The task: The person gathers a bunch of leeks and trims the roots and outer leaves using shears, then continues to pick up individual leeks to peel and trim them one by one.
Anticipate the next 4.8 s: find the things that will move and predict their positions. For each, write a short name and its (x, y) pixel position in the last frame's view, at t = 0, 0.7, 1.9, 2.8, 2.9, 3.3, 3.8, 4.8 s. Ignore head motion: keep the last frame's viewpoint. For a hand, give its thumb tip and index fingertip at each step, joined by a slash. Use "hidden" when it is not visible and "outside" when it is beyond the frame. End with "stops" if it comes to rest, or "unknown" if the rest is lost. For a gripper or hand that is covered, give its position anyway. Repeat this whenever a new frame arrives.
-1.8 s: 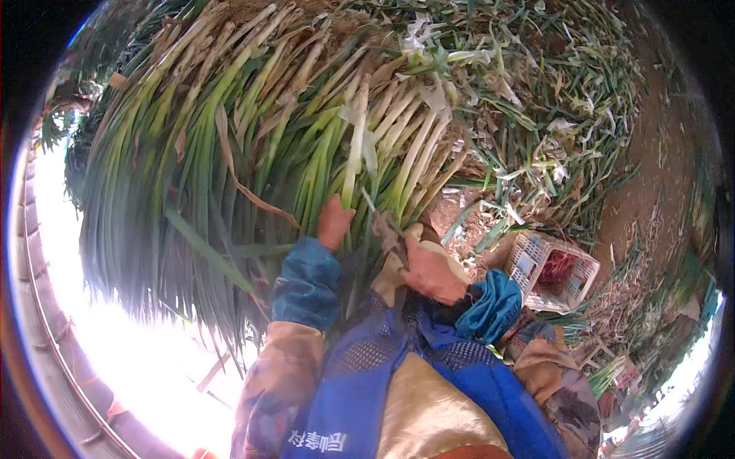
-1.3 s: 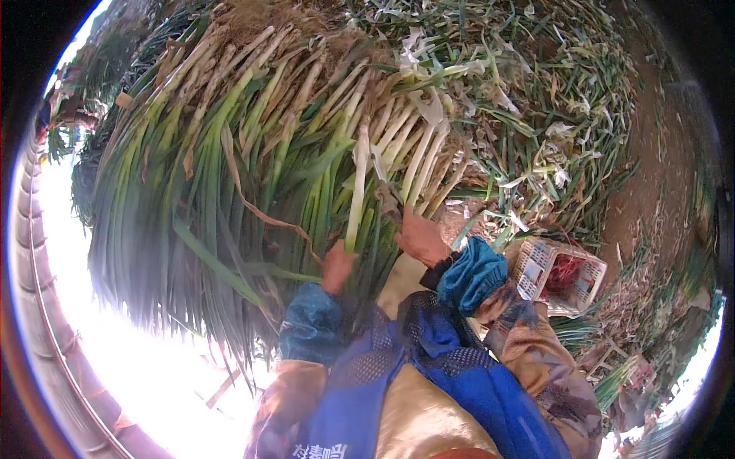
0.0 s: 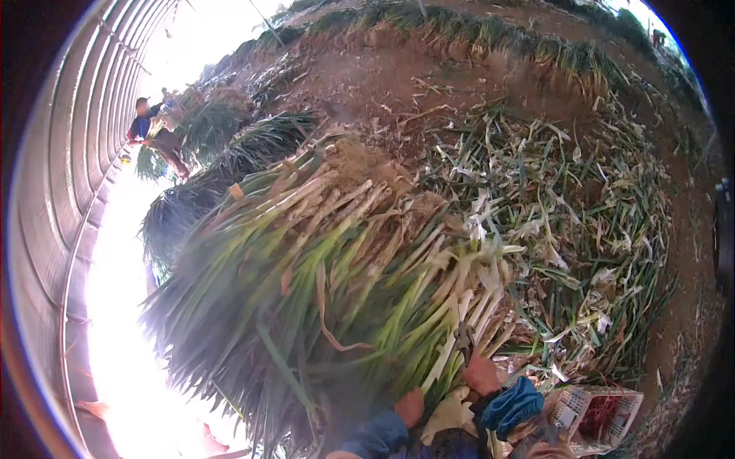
metal trimming tool: (464, 340) (446, 353) (425, 352) (432, 328) (438, 340) (449, 375) (473, 338) (476, 327)
leek: (430, 381) (447, 365) hidden hidden hidden hidden hidden hidden
leek: hidden (411, 311) (401, 362) (406, 376) (411, 368) (433, 353) (418, 384) (444, 370)
left hand: (419, 395)/(414, 394) (398, 319)/(391, 312) (401, 374)/(389, 368) (401, 393)/(393, 386) (403, 387)/(396, 378) (425, 373)/(414, 366) (409, 410)/(400, 403) (414, 316)/(409, 310)
right hand: (457, 371)/(469, 355) (447, 383)/(460, 364) (430, 381)/(441, 366) (437, 351)/(444, 343) (442, 363)/(451, 353) (455, 402)/(467, 385) (469, 362)/(479, 354) (469, 351)/(482, 340)

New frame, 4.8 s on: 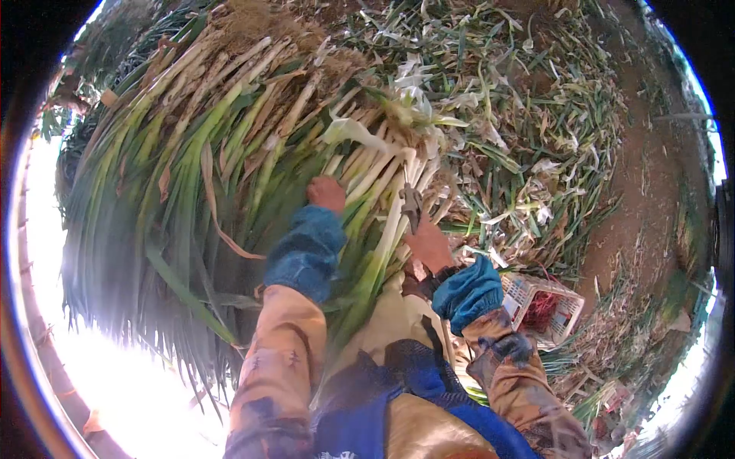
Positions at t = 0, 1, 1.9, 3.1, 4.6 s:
metal trimming tool: (411, 207) (376, 291) (389, 230) (309, 285) (342, 276)
leek: (340, 184) (333, 270) (357, 280) (338, 285) (338, 285)
leek: (265, 174) (265, 174) (265, 174) (265, 174) (285, 225)
left hand: (332, 195)/(325, 188) (323, 255)/(318, 248) (357, 295)/(345, 287) (318, 347)/(312, 339) (284, 249)/(273, 237)
right hand: (405, 238)/(420, 223) (389, 327)/(396, 297) (396, 257)/(407, 245) (339, 303)/(341, 273) (356, 311)/(364, 278)

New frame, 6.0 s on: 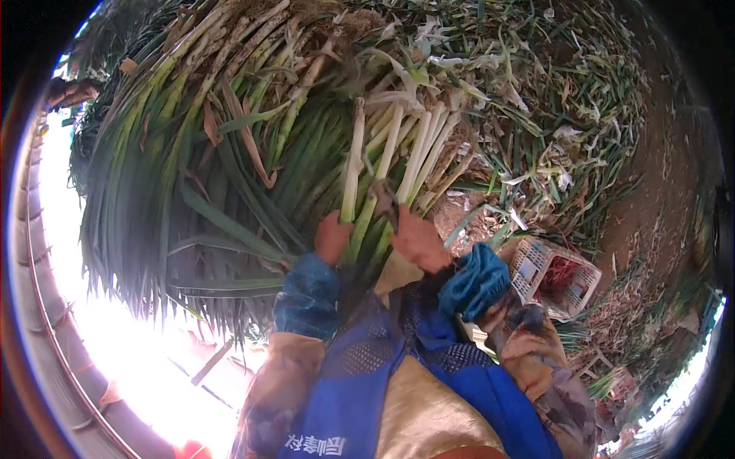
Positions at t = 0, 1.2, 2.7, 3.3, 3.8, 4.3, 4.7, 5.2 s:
metal trimming tool: (385, 202) (377, 212) (374, 194) (373, 236) (366, 208) (348, 175) (346, 186) (370, 184)
leek: (347, 213) (336, 191) (360, 200) (360, 200) hidden hidden hidden hidden
leek: hidden hidden (200, 131) (343, 180) (334, 188) (328, 222) (327, 223) (341, 188)
left hand: (350, 225)/(345, 215) (342, 207)/(332, 203) (205, 151)/(193, 147) (353, 197)/(342, 193) (345, 199)/(332, 196) (337, 237)/(330, 228) (336, 236)/(331, 229) (347, 206)/(340, 192)
right hand: (395, 241)/(403, 221) (387, 243)/(399, 219) (383, 231)/(397, 199) (386, 268)/(396, 235) (379, 246)/(390, 217) (363, 210)/(374, 189) (362, 215)/(370, 197) (379, 223)/(391, 194)

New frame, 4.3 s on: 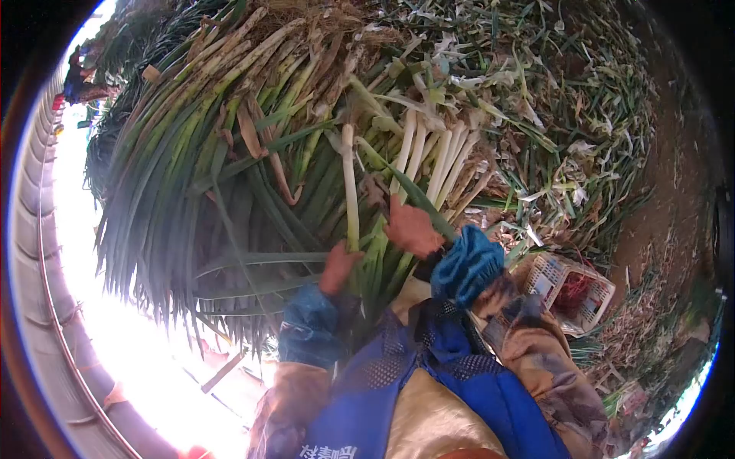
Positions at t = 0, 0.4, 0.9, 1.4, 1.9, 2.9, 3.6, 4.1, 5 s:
metal trimming tool: (374, 193) (371, 204) (396, 203) (417, 204) (437, 178) (370, 246) (401, 219) (414, 211) (402, 193)
leek: (353, 239) (351, 239) (366, 206) (386, 213) (385, 215) (380, 213) hidden hidden hidden
leek: hidden hidden hidden hidden hidden (325, 180) (358, 206) (360, 188) (361, 211)
leek: hidden hidden hidden hidden hidden (281, 172) (393, 149) stops
left hand: (361, 253)/(354, 245) (360, 252)/(355, 245) (373, 223)/(365, 209) (389, 237)/(379, 219) (383, 239)/(377, 215) (313, 272)/(304, 253) (324, 252)/(323, 250) (345, 162)/(339, 155) (370, 222)/(365, 211)
right hand: (388, 228)/(399, 208) (387, 232)/(395, 215) (405, 241)/(416, 212) (429, 228)/(439, 213) (441, 216)/(451, 195) (388, 280)/(394, 245) (411, 251)/(420, 230) (423, 243)/(433, 217) (409, 231)/(422, 211)

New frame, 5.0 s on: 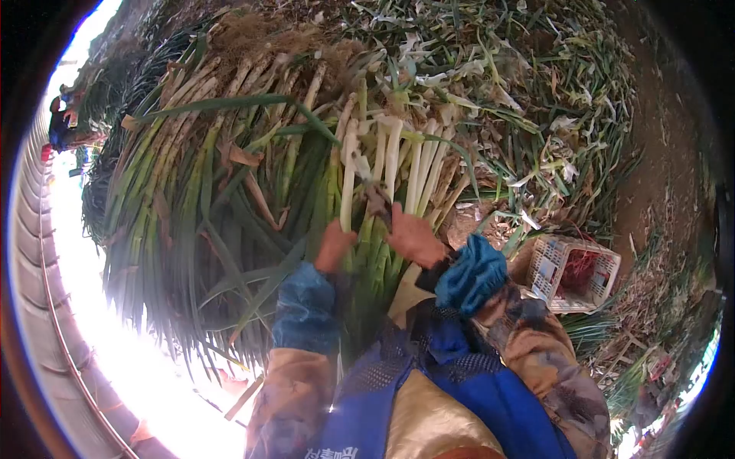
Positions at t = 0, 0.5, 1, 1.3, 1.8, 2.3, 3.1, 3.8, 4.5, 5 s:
metal trimming tool: (378, 202) (373, 196) (392, 214) (409, 195) (384, 209) (361, 249) (370, 250) (376, 230) (394, 186) (395, 193)
leek: (345, 225) (349, 241) (345, 219) (370, 215) (357, 213) (357, 213) (357, 213) (357, 213) hidden hidden
leek: (332, 178) (332, 178) (332, 178) (332, 178) (337, 159) (320, 213) (338, 217) (334, 201) (368, 202) (348, 199)
left hand: (354, 235)/(349, 224) (358, 253)/(346, 243) (353, 229)/(343, 216) (375, 221)/(363, 212) (344, 177)/(334, 168) (334, 229)/(323, 223) (328, 216)/(319, 210) (340, 211)/(329, 207) (381, 211)/(367, 198) (362, 218)/(346, 204)
right hand: (391, 238)/(401, 216) (385, 227)/(396, 212) (400, 254)/(413, 227) (414, 235)/(424, 208) (397, 247)/(406, 214) (383, 282)/(387, 250) (389, 282)/(392, 247) (394, 259)/(400, 238) (408, 214)/(418, 198) (410, 221)/(419, 205)

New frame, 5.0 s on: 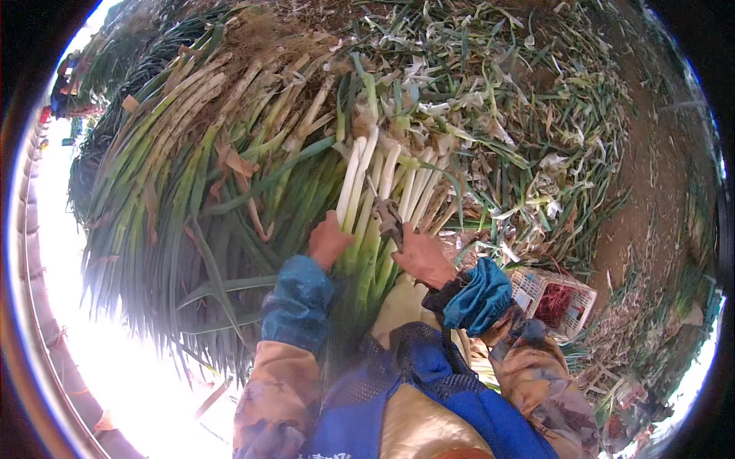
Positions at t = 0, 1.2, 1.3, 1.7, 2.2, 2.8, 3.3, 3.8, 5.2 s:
metal trimming tool: (388, 219) (392, 205) (397, 194) (412, 206) (372, 239) (361, 265) (347, 280) (359, 270) (347, 236)
leek: (340, 218) (362, 228) (363, 226) (360, 244) hidden hidden hidden hidden hidden
leek: hidden (230, 139) (230, 139) (230, 139) (204, 160) (317, 226) (313, 228) (315, 224) (313, 290)
left hand: (352, 239)/(337, 223) (363, 241)/(359, 232) (362, 240)/(359, 233) (355, 255)/(348, 244) (201, 177)/(185, 170) (314, 244)/(300, 227) (307, 247)/(300, 236) (308, 245)/(303, 235) (319, 310)/(319, 293)
right hand: (400, 248)/(410, 233) (399, 234)/(411, 220) (398, 225)/(412, 211) (407, 245)/(417, 225) (379, 274)/(390, 246) (372, 303)/(383, 272) (364, 307)/(372, 286) (369, 301)/(381, 278) (359, 267)/(368, 248)

